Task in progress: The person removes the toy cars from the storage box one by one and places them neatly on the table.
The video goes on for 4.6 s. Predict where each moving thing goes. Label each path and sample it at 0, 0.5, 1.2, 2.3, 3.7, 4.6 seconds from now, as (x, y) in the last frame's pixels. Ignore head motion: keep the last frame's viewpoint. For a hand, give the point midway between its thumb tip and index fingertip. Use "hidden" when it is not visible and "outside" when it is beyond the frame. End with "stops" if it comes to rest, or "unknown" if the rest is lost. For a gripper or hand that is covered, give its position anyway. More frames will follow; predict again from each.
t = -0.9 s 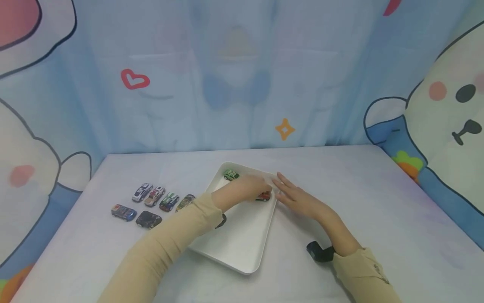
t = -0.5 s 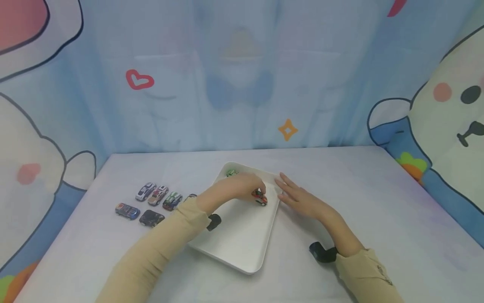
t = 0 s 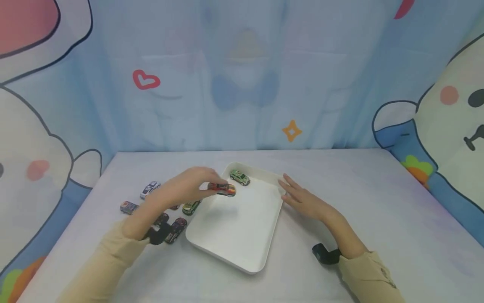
red and orange toy car: (222, 189) (147, 222) (143, 237) (137, 234) (137, 234) hidden
green and white toy car: (240, 178) (240, 178) (240, 178) (240, 178) (238, 185) (241, 196)
left hand: (236, 189) (162, 219) (159, 232) (157, 210) (249, 181) (253, 196)

